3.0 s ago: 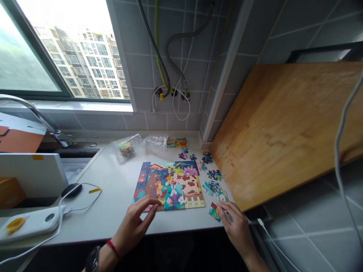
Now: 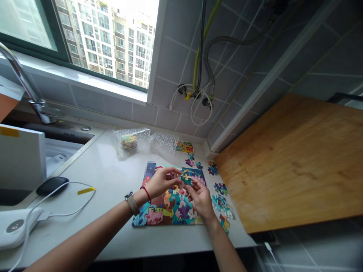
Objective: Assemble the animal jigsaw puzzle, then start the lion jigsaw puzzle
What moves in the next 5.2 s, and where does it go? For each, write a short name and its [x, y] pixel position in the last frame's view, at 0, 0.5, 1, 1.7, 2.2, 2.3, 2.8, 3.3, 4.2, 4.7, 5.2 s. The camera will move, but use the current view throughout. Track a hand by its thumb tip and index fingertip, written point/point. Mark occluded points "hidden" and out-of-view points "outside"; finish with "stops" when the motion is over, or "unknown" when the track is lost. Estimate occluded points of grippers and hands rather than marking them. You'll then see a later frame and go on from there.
teal and green jigsaw piece: [185, 178] [198, 176] [192, 173] [187, 174] [185, 171] stops
left hand: [183, 180]/[181, 176] [167, 176]/[171, 175] [166, 174]/[169, 173] [166, 176]/[170, 176] [167, 176]/[170, 176] [167, 176]/[170, 177] stops
right hand: [187, 184]/[187, 177] [199, 175]/[198, 172] [191, 175]/[188, 170] [190, 186]/[188, 176] [198, 182]/[197, 181] [197, 184]/[196, 181] [196, 197]/[195, 187] [195, 195]/[195, 188] [192, 191]/[195, 189] [208, 208]/[204, 202] [196, 211]/[195, 195]

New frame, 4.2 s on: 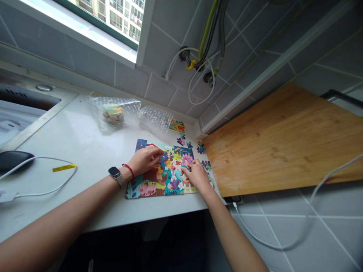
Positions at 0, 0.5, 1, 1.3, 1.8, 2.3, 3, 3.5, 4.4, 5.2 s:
left hand: [161, 156]/[163, 156] [162, 157]/[165, 157] [161, 157]/[164, 157] [160, 156]/[163, 157] [151, 142]/[152, 142] [134, 135]/[144, 136] [134, 135]/[143, 138] [133, 133]/[143, 140] [145, 139]/[150, 145] [144, 138]/[149, 145]
right hand: [183, 167]/[185, 166] [196, 182]/[193, 177] [185, 184]/[186, 171] [185, 183]/[184, 171] [189, 167]/[191, 159] [183, 162]/[184, 153] [193, 164]/[188, 158] [220, 189]/[216, 184] [211, 172]/[206, 164] [213, 181]/[210, 174]

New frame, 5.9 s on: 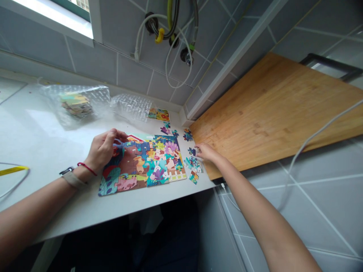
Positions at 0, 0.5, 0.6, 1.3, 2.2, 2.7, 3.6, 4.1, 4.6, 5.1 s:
right hand: [196, 156]/[193, 148] [191, 151]/[190, 144] [190, 147]/[190, 140] [189, 144]/[188, 136] [186, 131]/[181, 128] [178, 131]/[173, 123] [181, 134]/[179, 130] [187, 147]/[187, 139] [186, 149]/[188, 142] [193, 154]/[195, 151]

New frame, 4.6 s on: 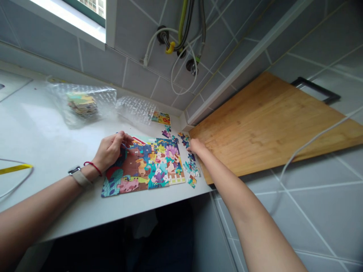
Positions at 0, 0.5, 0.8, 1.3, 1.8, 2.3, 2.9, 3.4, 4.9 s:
dark blue patterned jigsaw piece: [192, 158] [192, 155] [190, 156] [190, 155] [189, 155] [181, 151] [157, 162] [161, 163] [159, 166]
right hand: [185, 153]/[187, 147] [191, 159]/[194, 156] [190, 158]/[193, 156] [186, 160]/[188, 155] [186, 162]/[191, 159] [186, 151]/[185, 148] [159, 161]/[157, 156] [165, 161]/[162, 158] [159, 171]/[155, 163]

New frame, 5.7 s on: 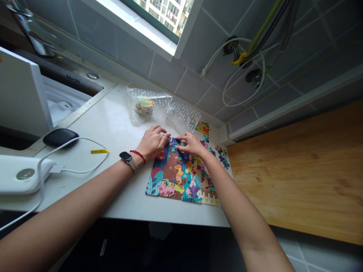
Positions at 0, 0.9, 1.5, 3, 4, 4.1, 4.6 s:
left hand: [169, 135]/[169, 141] [168, 132]/[170, 138] [169, 136]/[171, 139] [173, 140]/[172, 146] [161, 148]/[160, 133] [156, 163]/[155, 143] [154, 178]/[155, 157]
right hand: [177, 148]/[175, 139] [176, 147]/[175, 137] [183, 165]/[179, 161] [184, 166]/[179, 161] [210, 177]/[203, 173] [219, 194]/[212, 188] [233, 230]/[226, 222]

